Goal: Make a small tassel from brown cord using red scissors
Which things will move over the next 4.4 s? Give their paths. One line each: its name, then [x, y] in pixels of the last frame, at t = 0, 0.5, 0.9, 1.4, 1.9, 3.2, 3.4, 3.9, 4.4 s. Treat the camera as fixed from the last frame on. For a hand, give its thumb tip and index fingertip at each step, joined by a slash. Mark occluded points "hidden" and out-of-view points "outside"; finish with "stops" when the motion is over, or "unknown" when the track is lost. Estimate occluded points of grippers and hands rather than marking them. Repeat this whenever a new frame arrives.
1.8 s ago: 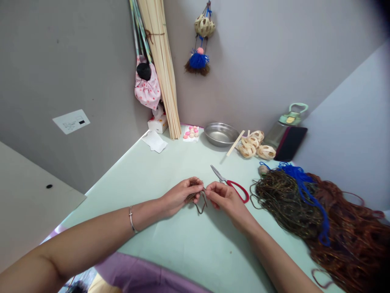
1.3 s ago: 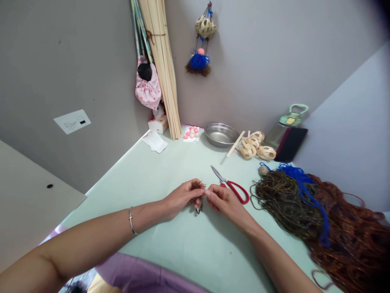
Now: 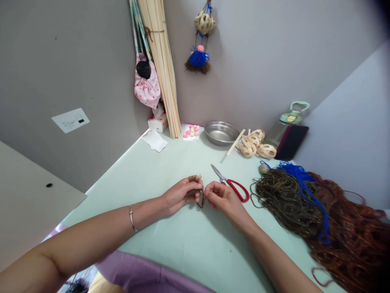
left hand: [204, 187]/[202, 188] [205, 182]/[202, 184] [206, 184]/[202, 186] [205, 186]/[202, 187] [207, 188]/[203, 190] [206, 189]/[203, 190] [207, 190]/[203, 191] [208, 188]/[203, 189] [204, 179]/[202, 185]
right hand: [202, 190]/[207, 196] [208, 185]/[204, 183] [209, 184]/[209, 189] [208, 188]/[211, 188] [207, 185]/[208, 195] [204, 192]/[206, 194] [205, 193]/[207, 194] [205, 191]/[207, 194] [202, 195]/[205, 198]

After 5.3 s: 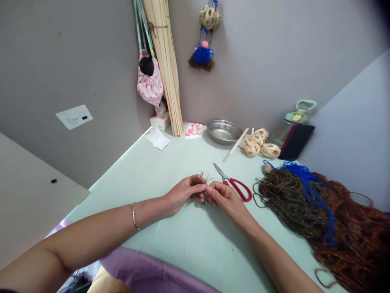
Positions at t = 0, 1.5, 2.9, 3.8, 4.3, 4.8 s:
right hand: [209, 184]/[211, 199] [210, 186]/[212, 189] [209, 184]/[215, 199] [209, 192]/[211, 195] [209, 194]/[209, 195] [209, 190]/[212, 194]

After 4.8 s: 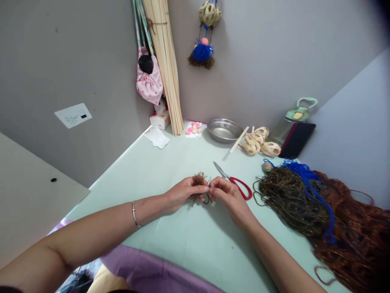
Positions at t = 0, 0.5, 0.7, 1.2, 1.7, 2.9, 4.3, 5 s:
small brown cord tassel: [199, 188] [197, 186] [198, 188] [197, 188] [197, 188] [196, 184] stops
left hand: [211, 187]/[207, 188] [207, 180]/[205, 181] [210, 186]/[207, 188] [209, 182]/[205, 181] [208, 179]/[205, 183] [207, 181]/[209, 182] [201, 170]/[199, 174] [208, 184]/[205, 182]
right hand: [209, 189]/[212, 192] [209, 191]/[210, 193] [210, 190]/[211, 192] [210, 188]/[211, 191] [209, 191]/[209, 194] [212, 184]/[213, 186] [209, 184]/[209, 184] [215, 179]/[212, 178]

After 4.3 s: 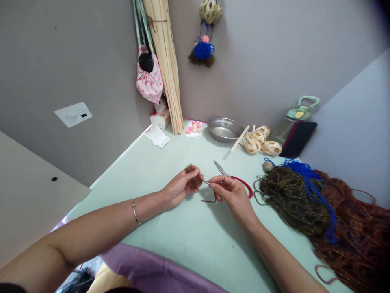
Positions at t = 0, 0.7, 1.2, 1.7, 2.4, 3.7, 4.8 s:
small brown cord tassel: [194, 179] [195, 182] [196, 183] stops
left hand: [202, 169]/[200, 173] [208, 183]/[205, 181] [211, 187]/[205, 188] [209, 182]/[206, 185] [211, 186]/[206, 187] [211, 186]/[206, 187] [207, 185]/[206, 186]
right hand: [210, 183]/[209, 183] [216, 178]/[213, 177] [216, 179]/[215, 175] [218, 176]/[211, 183] [208, 185]/[209, 187] [209, 183]/[210, 190] [208, 189]/[211, 192]

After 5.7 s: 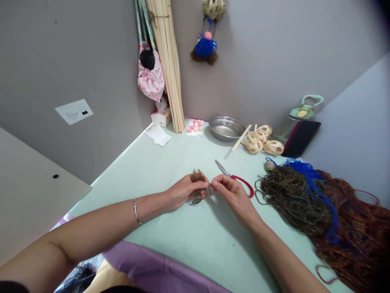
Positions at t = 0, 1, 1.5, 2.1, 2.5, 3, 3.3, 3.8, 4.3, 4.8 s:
small brown cord tassel: [197, 184] [202, 186] [198, 179] [196, 179] [203, 187] [205, 190] [204, 184] [207, 185] [206, 188] [205, 185]
left hand: [211, 184]/[208, 187] [215, 191]/[213, 194] [207, 173]/[214, 182] [210, 177]/[205, 179] [208, 177]/[204, 179] [210, 184]/[202, 182] [210, 182]/[201, 181] [207, 174]/[201, 178] [212, 180]/[206, 183] [208, 177]/[204, 181]
right hand: [211, 181]/[213, 189] [218, 177]/[211, 180] [209, 188]/[212, 192] [209, 184]/[211, 190] [209, 186]/[212, 189] [219, 176]/[220, 180] [202, 199]/[199, 202] [213, 192]/[212, 181] [213, 182]/[216, 182] [213, 184]/[212, 182]

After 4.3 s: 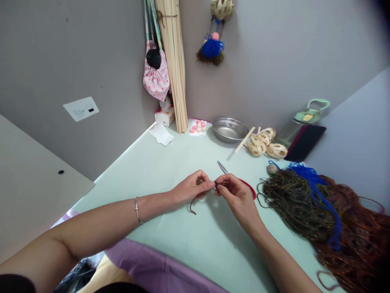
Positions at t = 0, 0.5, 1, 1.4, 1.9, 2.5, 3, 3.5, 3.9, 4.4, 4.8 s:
small brown cord tassel: [209, 190] [208, 186] [208, 185] [206, 182] [203, 180] [207, 182] [211, 185] [203, 187] [215, 181] [210, 183] [210, 185]
left hand: [216, 181]/[209, 185] [212, 178]/[207, 182] [211, 188]/[205, 183] [212, 190]/[208, 184] [211, 182]/[207, 172] [191, 162]/[191, 155] [215, 190]/[211, 201] [209, 172]/[210, 173] [212, 178]/[208, 188] [215, 181]/[210, 184] [214, 182]/[211, 185]
right hand: [216, 184]/[219, 184] [216, 185]/[215, 184] [216, 184]/[215, 183] [218, 182]/[219, 180] [216, 183]/[217, 182] [220, 180]/[220, 178] [219, 182]/[220, 181] [214, 183]/[215, 183] [223, 177]/[220, 175] [214, 183]/[214, 181] [213, 184]/[216, 181]

